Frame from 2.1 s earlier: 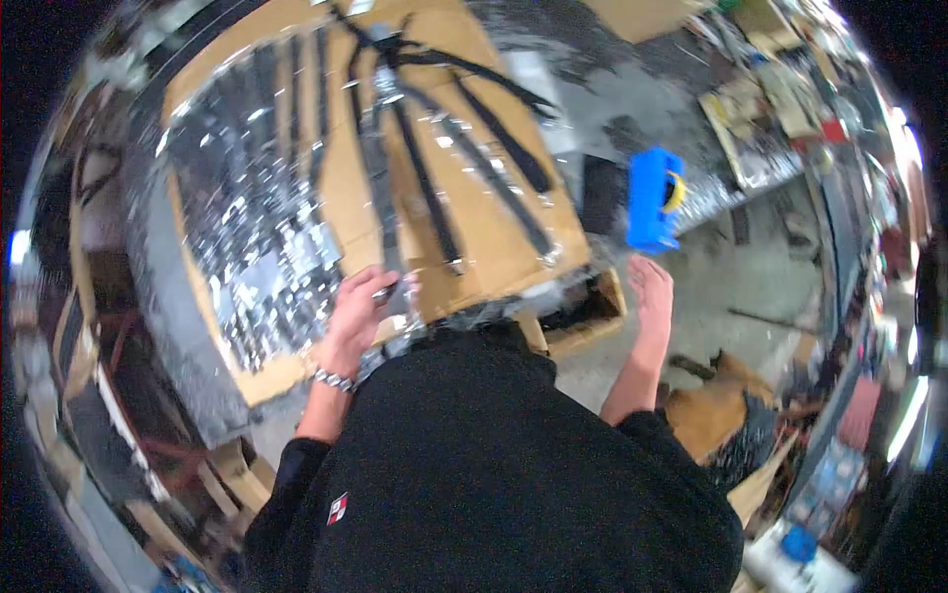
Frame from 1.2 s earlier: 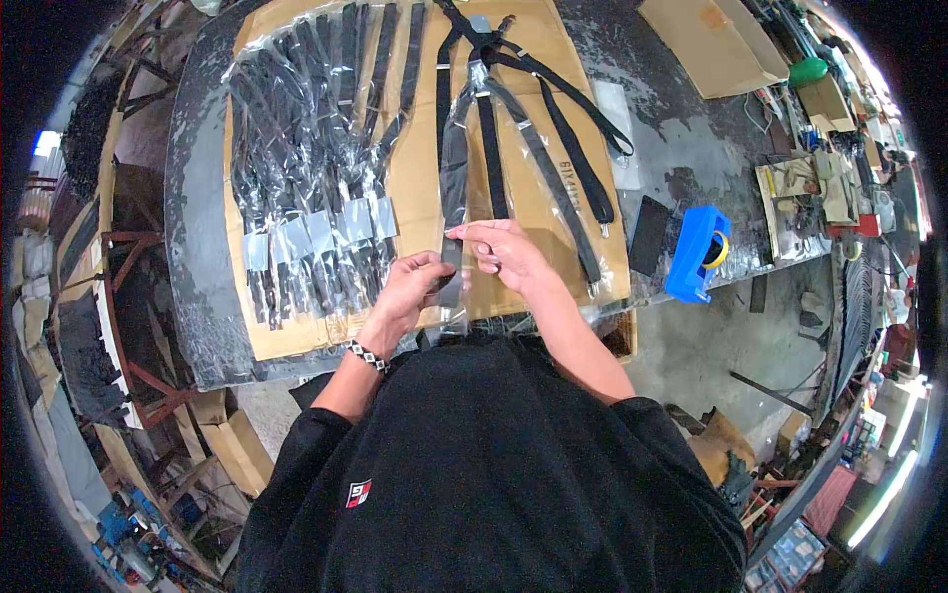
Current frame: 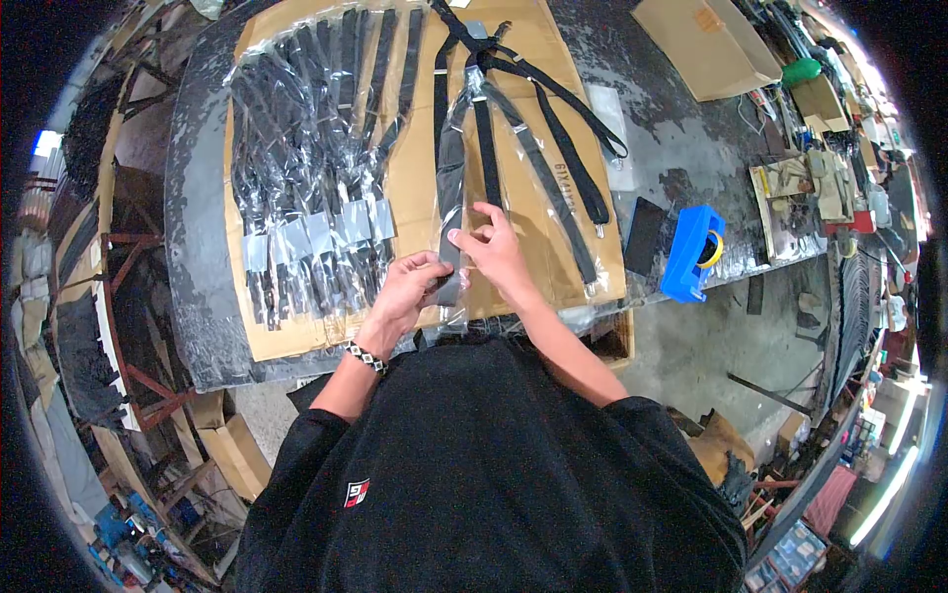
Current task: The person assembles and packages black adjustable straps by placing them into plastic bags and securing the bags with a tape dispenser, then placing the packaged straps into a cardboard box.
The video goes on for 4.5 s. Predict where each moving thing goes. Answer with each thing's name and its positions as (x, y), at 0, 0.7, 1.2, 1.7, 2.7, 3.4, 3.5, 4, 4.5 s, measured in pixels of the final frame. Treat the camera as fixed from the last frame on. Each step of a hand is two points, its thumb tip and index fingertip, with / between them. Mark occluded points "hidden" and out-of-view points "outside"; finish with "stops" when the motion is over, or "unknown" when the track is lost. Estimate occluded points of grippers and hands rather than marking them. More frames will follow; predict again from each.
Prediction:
black suspenders in clear plastic sleeves: (474, 92) (475, 91) (474, 91) (475, 92) (501, 95) (500, 97) (500, 97) (514, 100) (505, 98)
left hand: (447, 266)/(450, 268) (440, 262)/(446, 260) (436, 260)/(441, 260) (429, 265)/(430, 266) (564, 295)/(563, 293) (582, 285)/(580, 277) (580, 284)/(578, 275) (589, 276)/(587, 261) (577, 257)/(582, 259)
right hand: (454, 232)/(468, 215) (440, 227)/(443, 241) (436, 229)/(438, 240) (443, 219)/(443, 244) (607, 300)/(619, 297) (622, 313)/(615, 305) (624, 317)/(614, 308) (624, 314)/(621, 307) (598, 279)/(603, 284)

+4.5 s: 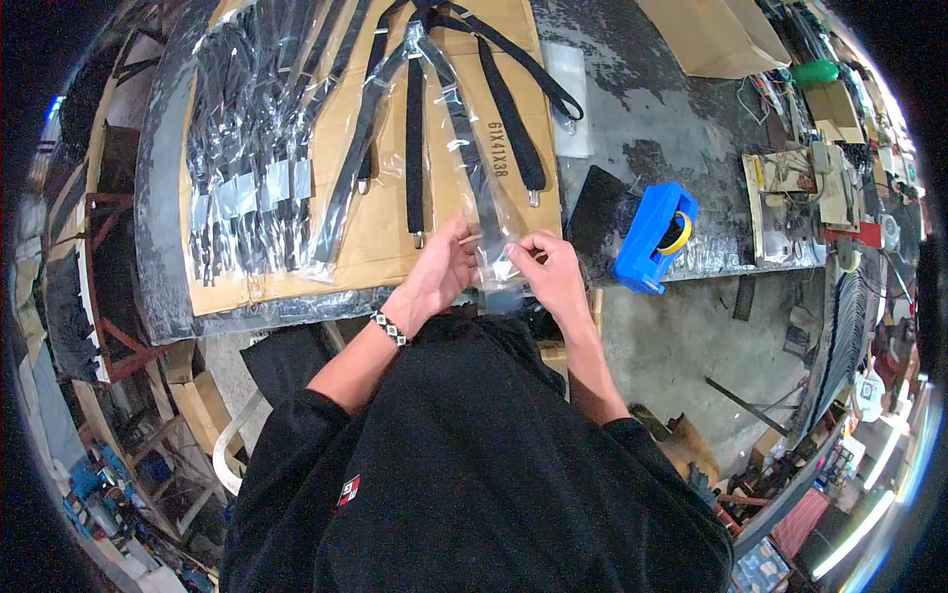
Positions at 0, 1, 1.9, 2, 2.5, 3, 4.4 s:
left hand: (479, 221)/(491, 225) (477, 236)/(487, 234) (475, 235)/(481, 233) (476, 233)/(479, 233) (477, 234)/(477, 237) (468, 237)/(465, 235) (473, 235)/(467, 236)
right hand: (509, 250)/(518, 257) (488, 269)/(486, 273) (510, 270)/(500, 280) (514, 271)/(503, 282) (639, 271)/(627, 270) (676, 285)/(672, 283) (645, 296)/(643, 294)

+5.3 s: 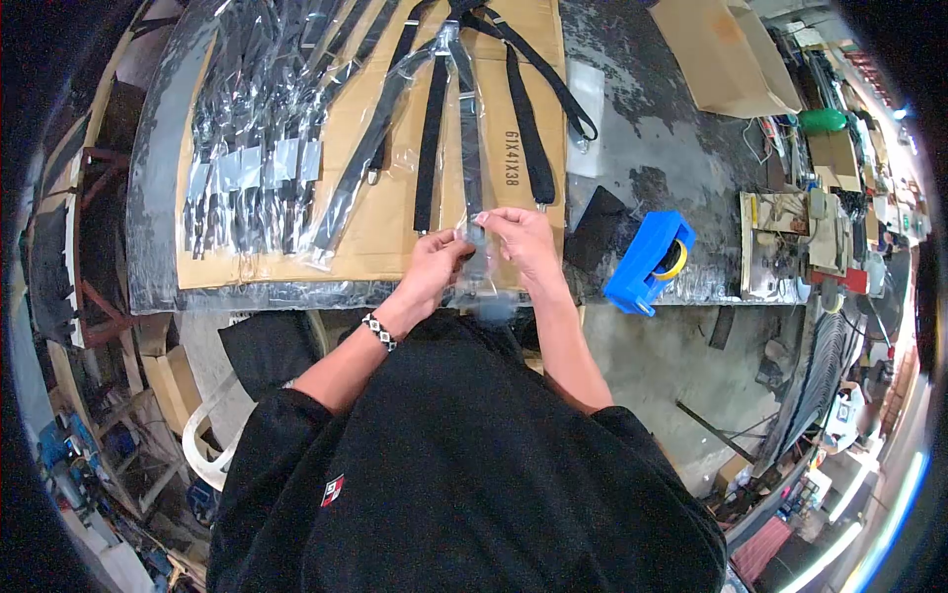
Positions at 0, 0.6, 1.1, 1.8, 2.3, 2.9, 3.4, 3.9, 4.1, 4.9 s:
black suspenders in clear plastic sleeves: (449, 47) (448, 46) (449, 46) (448, 45) (448, 45) (443, 45) (444, 44) (443, 44) (443, 42) (426, 38)
left hand: (468, 242)/(474, 244) (464, 243)/(473, 243) (464, 244)/(471, 245) (462, 243)/(469, 244) (454, 233)/(457, 245) (461, 229)/(466, 243) (458, 231)/(459, 243) (452, 237)/(453, 242) (450, 243)/(449, 252) (405, 277)/(403, 291)
right hand: (482, 216)/(480, 222) (479, 217)/(478, 222) (478, 220)/(485, 211) (471, 209)/(487, 186) (465, 215)/(478, 190) (462, 206)/(477, 183) (457, 213)/(473, 185) (455, 202)/(465, 185) (471, 196)/(467, 200) outside

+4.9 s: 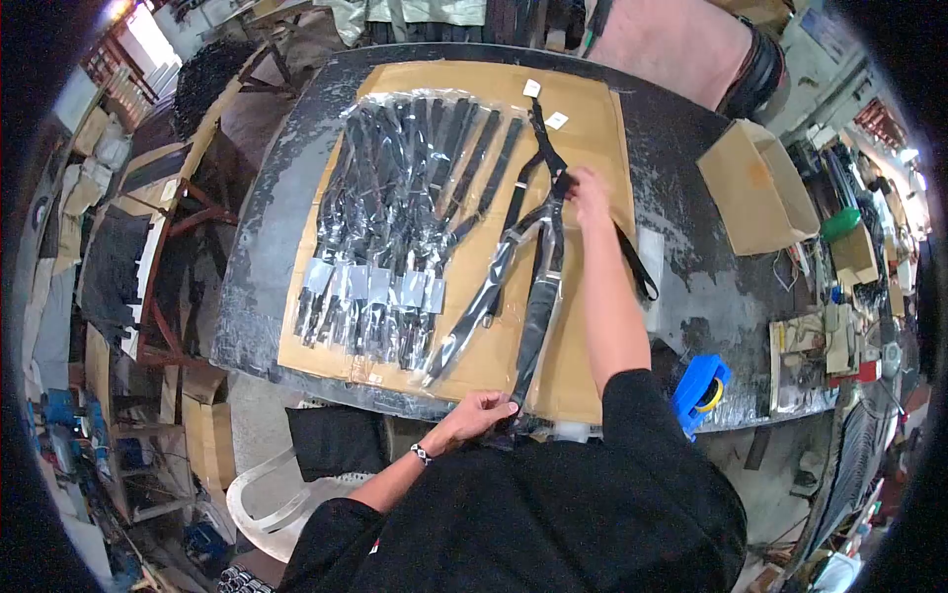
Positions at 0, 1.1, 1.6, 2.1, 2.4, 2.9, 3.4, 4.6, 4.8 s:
black suspenders in clear plastic sleeves: (548, 216) (404, 210) (519, 131) outside (541, 216) (538, 280) (538, 286) (545, 295) (543, 298)
left hand: (515, 407)/(509, 417) outside unknown

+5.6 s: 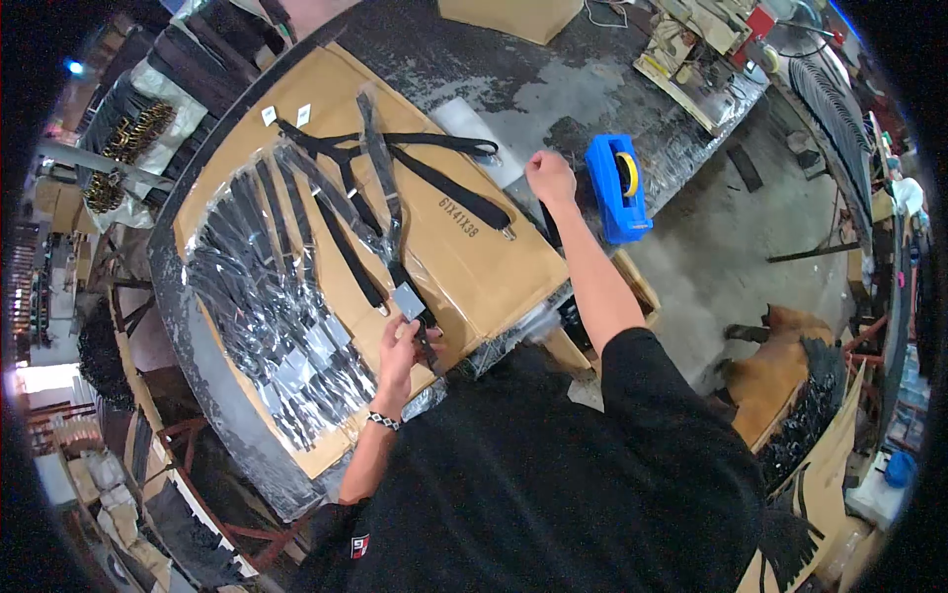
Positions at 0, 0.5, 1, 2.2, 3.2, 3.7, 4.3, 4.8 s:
black suspenders in clear plastic sleeves: (390, 252) (388, 250) (384, 255) (383, 267) (383, 269) (382, 270) (383, 271) (377, 278)
small clear plastic bag: hidden hidden (521, 230) (425, 324) (427, 325) (424, 323) (422, 326) (413, 321)
left hand: (415, 321)/(412, 314) (415, 312)/(420, 317) (406, 329)/(393, 299) (415, 312)/(417, 327) (419, 315)/(419, 329) (415, 311)/(418, 324) (379, 307)/(392, 306) (373, 334)/(353, 304)
right hand: (531, 166)/(534, 166) (525, 127)/(528, 127) (509, 197)/(514, 208) (424, 312)/(421, 301) (432, 307)/(426, 297) (429, 304)/(427, 295) (427, 321)/(430, 325) (422, 324)/(424, 329)

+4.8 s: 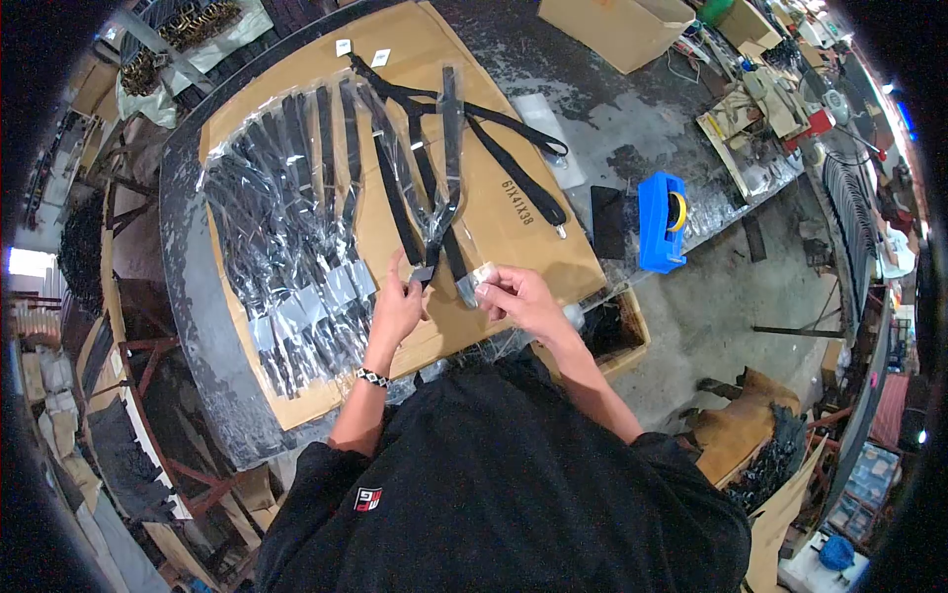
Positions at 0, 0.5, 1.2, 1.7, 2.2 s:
black suspenders in clear plastic sleeves: (436, 234) (434, 218) (436, 203) (443, 216) (440, 224)
small clear plastic bag: (474, 285) (472, 303) (476, 311) (476, 307) (480, 325)
left hand: (416, 289)/(400, 253) (419, 266)/(416, 236) (434, 241)/(423, 208) (448, 255)/(439, 221) (445, 260)/(438, 248)
right hand: (483, 289)/(482, 296) (479, 306)/(479, 315) (477, 316)/(478, 323) (475, 299)/(472, 305) (479, 315)/(483, 315)

